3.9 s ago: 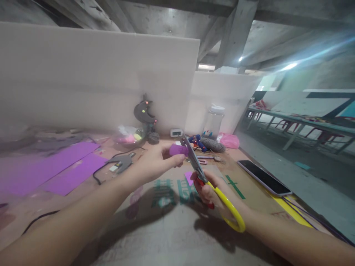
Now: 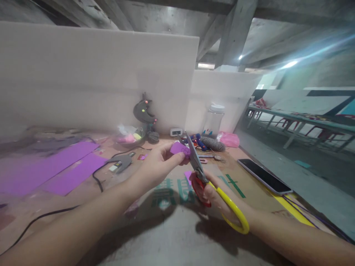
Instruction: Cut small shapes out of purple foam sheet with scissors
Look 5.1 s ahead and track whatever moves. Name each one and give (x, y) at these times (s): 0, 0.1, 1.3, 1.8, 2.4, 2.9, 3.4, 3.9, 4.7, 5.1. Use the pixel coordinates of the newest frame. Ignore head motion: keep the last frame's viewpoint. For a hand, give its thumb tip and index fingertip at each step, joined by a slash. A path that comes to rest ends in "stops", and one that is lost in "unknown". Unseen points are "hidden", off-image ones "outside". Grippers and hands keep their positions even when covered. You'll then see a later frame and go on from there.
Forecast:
left hand: (187, 153)/(188, 157) (187, 153)/(188, 155) (184, 150)/(184, 155) (183, 150)/(182, 155) (187, 153)/(188, 160) (191, 156)/(189, 166) (190, 155)/(189, 168) (188, 153)/(187, 166) (186, 151)/(186, 160) (185, 153)/(183, 158)

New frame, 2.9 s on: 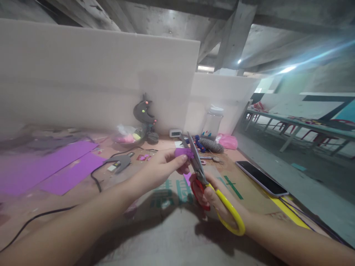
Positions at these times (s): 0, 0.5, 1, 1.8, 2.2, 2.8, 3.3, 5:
purple foam piece with cutouts: (183, 153) (184, 153) (183, 152) (179, 151) (178, 150) (178, 145) (178, 143) (186, 150)
left hand: (191, 157)/(189, 167) (189, 157)/(189, 169) (187, 154)/(186, 167) (186, 152)/(186, 161) (185, 154)/(183, 159) (181, 150)/(181, 153) (181, 148)/(179, 153) (185, 158)/(182, 165)
right hand: (206, 190)/(191, 185) (205, 189)/(193, 184) (203, 188)/(193, 185) (201, 187)/(192, 184) (201, 187)/(192, 185) (200, 187)/(192, 184) (198, 188)/(192, 184) unknown

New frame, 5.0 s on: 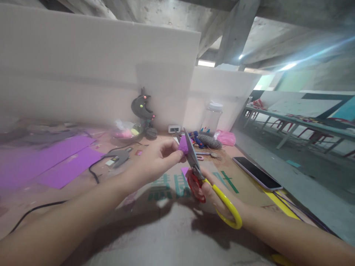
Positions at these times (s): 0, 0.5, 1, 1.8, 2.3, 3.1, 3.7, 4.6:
scissors with yellow and red handles: hidden (201, 177) (201, 178) (200, 177) (200, 177) (199, 170) (199, 174) (202, 175)
left hand: (183, 152)/(180, 159) (183, 151)/(179, 159) (181, 150)/(179, 157) (181, 146)/(176, 154) (181, 146)/(177, 153) (178, 141)/(177, 151) (181, 150)/(182, 158) (185, 152)/(183, 161)

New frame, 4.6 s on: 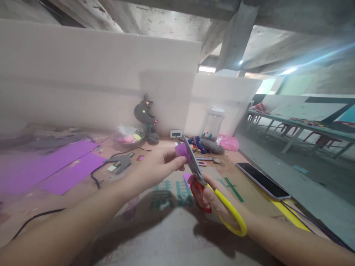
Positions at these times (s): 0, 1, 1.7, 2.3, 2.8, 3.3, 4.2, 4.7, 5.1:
purple foam piece with cutouts: (182, 151) (181, 150) (182, 149) (185, 149) (186, 149) (193, 157) (193, 157) (191, 158) (189, 159)
left hand: (187, 159)/(185, 169) (186, 159)/(186, 165) (183, 155)/(182, 163) (180, 150)/(176, 157) (183, 151)/(179, 159) (190, 160)/(185, 168) (188, 160)/(184, 167) (184, 156)/(180, 164) (183, 155)/(180, 163)
right hand: (203, 190)/(190, 186) (201, 190)/(191, 187) (200, 189)/(192, 188) (199, 189)/(192, 189) (200, 192)/(190, 186) (208, 198)/(191, 190) (207, 195)/(191, 190) (205, 197)/(190, 189) (202, 194)/(190, 189)

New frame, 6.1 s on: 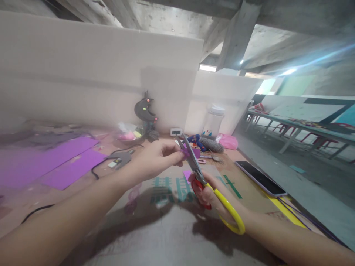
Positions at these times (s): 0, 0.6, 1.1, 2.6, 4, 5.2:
scissors with yellow and red handles: (204, 182) (205, 181) (204, 181) (201, 180) (202, 181) (208, 166)
purple foam piece with cutouts: (191, 153) (193, 150) (191, 149) (186, 152) (188, 155) (174, 177)
left hand: (184, 155)/(183, 164) (187, 155)/(186, 165) (186, 154)/(185, 165) (176, 152)/(175, 161) (178, 153)/(178, 163) (146, 166)/(136, 167)
right hand: (203, 189)/(190, 184) (204, 188)/(191, 185) (201, 187)/(191, 183) (197, 187)/(190, 183) (201, 189)/(190, 184) (202, 168)/(204, 162)

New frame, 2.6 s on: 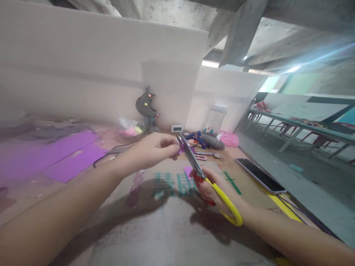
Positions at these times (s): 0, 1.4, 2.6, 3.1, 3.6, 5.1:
scissors with yellow and red handles: (202, 176) (204, 177) (209, 163) (208, 162) (209, 164) (216, 158)
purple foam piece with cutouts: (187, 149) (190, 151) (175, 172) (176, 172) hidden outside
left hand: (178, 148)/(177, 157) (180, 148)/(180, 159) (148, 161)/(137, 162) (179, 177)/(182, 170) (216, 203)/(220, 189) (185, 170)/(183, 169)
right hand: (199, 182)/(191, 179) (202, 184)/(191, 179) (202, 165)/(205, 159) (201, 165)/(204, 158) (201, 165)/(204, 159) (225, 175)/(208, 189)

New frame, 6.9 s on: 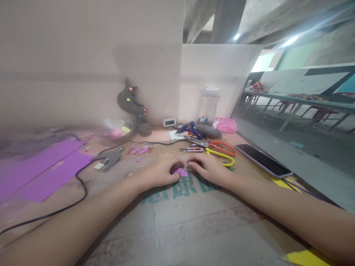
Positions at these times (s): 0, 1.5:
left hand: (178, 174)/(183, 169) (184, 170)/(184, 169)

